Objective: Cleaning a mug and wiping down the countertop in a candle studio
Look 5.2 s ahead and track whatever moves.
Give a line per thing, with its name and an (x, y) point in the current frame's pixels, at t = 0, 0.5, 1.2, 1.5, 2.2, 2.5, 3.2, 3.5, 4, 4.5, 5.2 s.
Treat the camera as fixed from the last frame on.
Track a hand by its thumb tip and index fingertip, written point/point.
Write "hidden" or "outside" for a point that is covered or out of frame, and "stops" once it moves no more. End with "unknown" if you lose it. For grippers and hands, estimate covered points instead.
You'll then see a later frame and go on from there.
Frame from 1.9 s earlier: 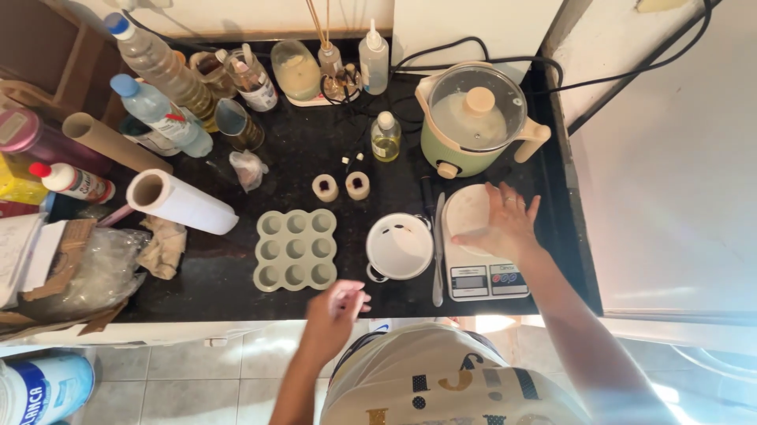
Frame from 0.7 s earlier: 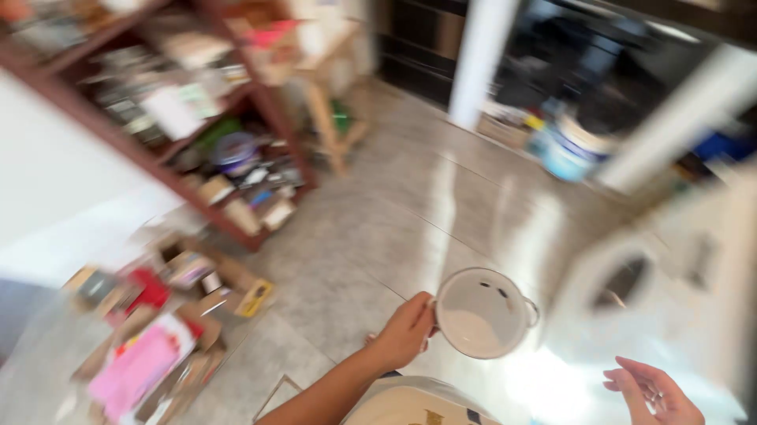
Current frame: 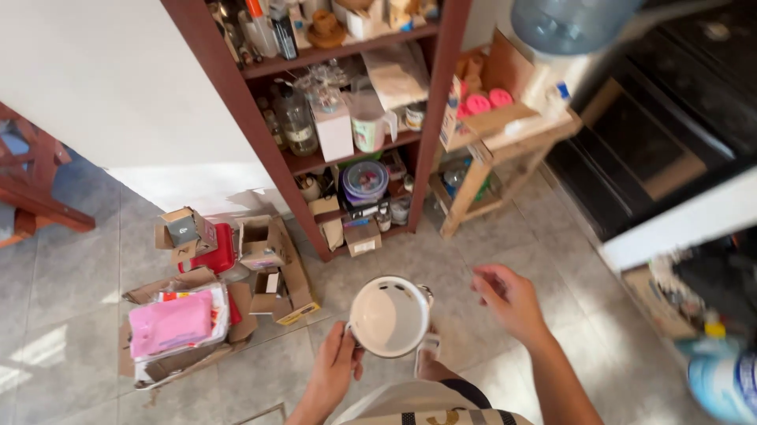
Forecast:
white enamel mug: (389, 316) (358, 203) (375, 149) (374, 143) (368, 141) (367, 142) (367, 142) (367, 142) hidden hidden hidden
plastic measuring jug with green label: (368, 122) (368, 122) (382, 108) (376, 118) (370, 114) (368, 114) (368, 114) (368, 114) hidden hidden hidden
left hand: (352, 330)/(354, 347) (338, 232)/(343, 244) (361, 173)/(365, 181) (364, 153)/(369, 160) (359, 152)/(365, 159) (359, 173)/(360, 178) (254, 88)/(250, 70) (373, 155)/(381, 157) outside outside outside
right hand: (477, 281)/(474, 275) (380, 133)/(394, 120) (404, 69)/(407, 79) (399, 93)/(404, 95) (400, 85)/(405, 94) (407, 100)/(409, 104) (381, 92)/(373, 95) (378, 127)/(373, 134) (382, 342)/(384, 348) outside outside

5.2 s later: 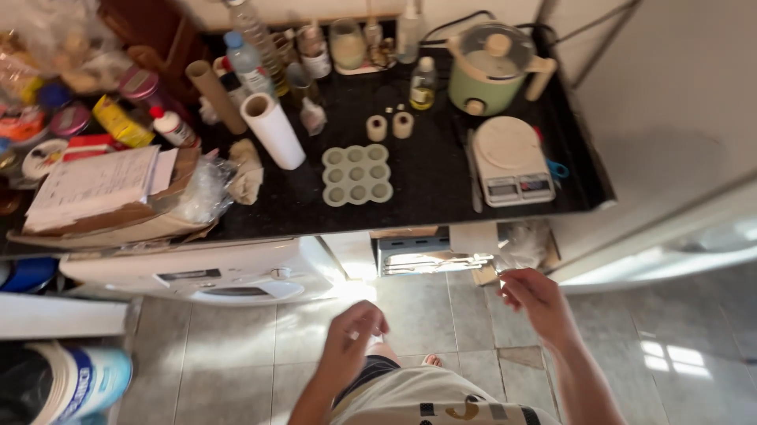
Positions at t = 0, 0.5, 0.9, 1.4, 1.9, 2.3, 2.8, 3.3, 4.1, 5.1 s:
pale green silicone mold: (356, 175) (354, 174) (394, 184) (407, 183) (407, 183) (407, 183) (407, 180) (397, 183) (516, 155) (504, 143)
white paper towel roll: (273, 131) (273, 131) (273, 131) (273, 131) (287, 87) (343, 62) stops
beige cleaning cloth: (245, 172) (245, 172) (245, 172) (245, 172) (245, 172) (245, 172) (245, 172) (245, 172) (245, 172) (312, 160)
left hand: (378, 314)/(387, 331) (324, 189)/(317, 186) (363, 201)/(362, 195) (290, 156)/(246, 150) (310, 98)/(282, 86) (356, 78)/(331, 61) (374, 185)/(368, 191) (372, 195)/(368, 199) (468, 165)/(466, 166) (313, 188)/(309, 167)
right hand: (507, 286)/(500, 284) (393, 192)/(399, 185) (429, 203)/(431, 197) (448, 212)/(452, 207) (452, 210)/(454, 207) (479, 210)/(480, 208) (440, 194)/(446, 189) (429, 191)/(433, 193) (557, 154)/(560, 159) (388, 212)/(387, 214)

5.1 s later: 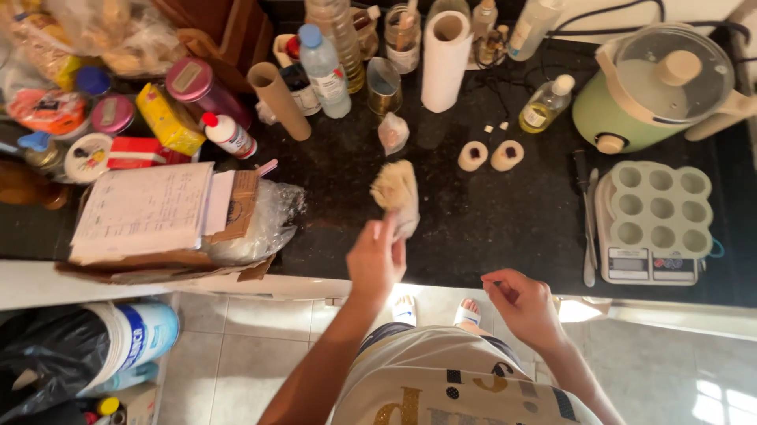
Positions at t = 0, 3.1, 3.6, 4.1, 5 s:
beige cleaning cloth: (396, 197) (428, 221) (363, 210) (339, 197) (339, 215)
cardboard box with papers and bubble wrap: (172, 218) (172, 218) (172, 218) (172, 218) (157, 228)
left hand: (396, 236)/(395, 214) (398, 231)/(414, 199) (375, 226)/(364, 193) (346, 212)/(356, 179) (256, 264)/(258, 253)
right hand: (490, 286)/(486, 285) (517, 320)/(513, 319) (489, 317)/(486, 316) (489, 316)/(488, 315) (326, 224)/(341, 190)

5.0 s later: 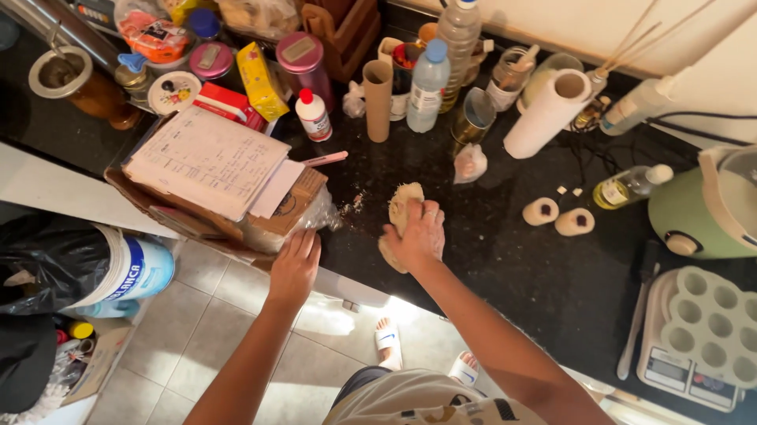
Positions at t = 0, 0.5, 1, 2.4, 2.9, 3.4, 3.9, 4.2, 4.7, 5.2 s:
beige cleaning cloth: (402, 224) (370, 173) (350, 214) (408, 209) (378, 310) (401, 311) (284, 359) (104, 373) (13, 299) (31, 327)
left hand: (312, 247)/(316, 237) (304, 256)/(310, 247) (306, 265)/(313, 257) (372, 304)/(393, 311) (390, 282)/(413, 299) (406, 306)/(424, 314) (247, 394)/(280, 379) (41, 417)/(76, 387) outside outside
right hand: (388, 229)/(414, 201) (373, 177)/(360, 170) (355, 212)/(339, 225) (412, 209)/(392, 213) (388, 303)/(367, 306) (411, 301)/(393, 299) (276, 344)/(271, 344) (92, 348)/(92, 359) (3, 289)/(12, 294) (11, 278)/(12, 271)

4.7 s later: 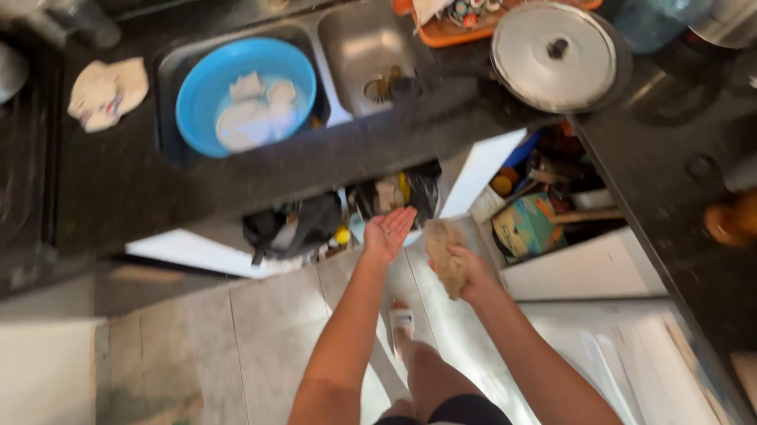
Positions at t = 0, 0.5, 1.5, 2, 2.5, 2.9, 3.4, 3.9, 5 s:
beige cleaning cloth: (446, 257) (475, 320) outside outside outside outside stops
left hand: (386, 215)/(403, 208) (366, 164)/(380, 162) outside outside outside outside outside outside outside
right hand: (445, 241)/(438, 245) (390, 189)/(392, 184) outside outside outside outside outside outside outside

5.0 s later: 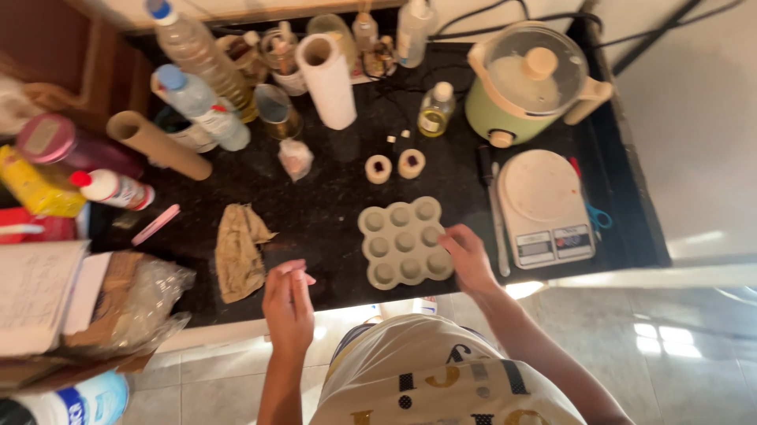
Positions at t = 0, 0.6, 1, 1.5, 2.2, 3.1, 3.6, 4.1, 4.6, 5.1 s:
metal pouring can: (278, 110) (278, 110) (278, 108) (242, 127) (406, 227) (480, 251) (484, 249) (549, 181) stops
left hand: (297, 275)/(311, 281) (277, 209)/(270, 197) (296, 123)/(255, 95) (261, 135)/(208, 94) (420, 253)/(387, 188) (497, 266)/(473, 212) (492, 282)/(475, 222) (442, 295)/(439, 263) (447, 287)/(450, 265) (441, 291)/(444, 269)
right hand: (441, 238)/(445, 239) (466, 246)/(469, 242) (464, 262)/(466, 258) (460, 259)/(461, 256) (453, 268)/(458, 251) (462, 278)/(513, 228) (467, 275)/(510, 229) (542, 204)/(582, 176) (585, 260)/(585, 251) (581, 259)/(572, 246)

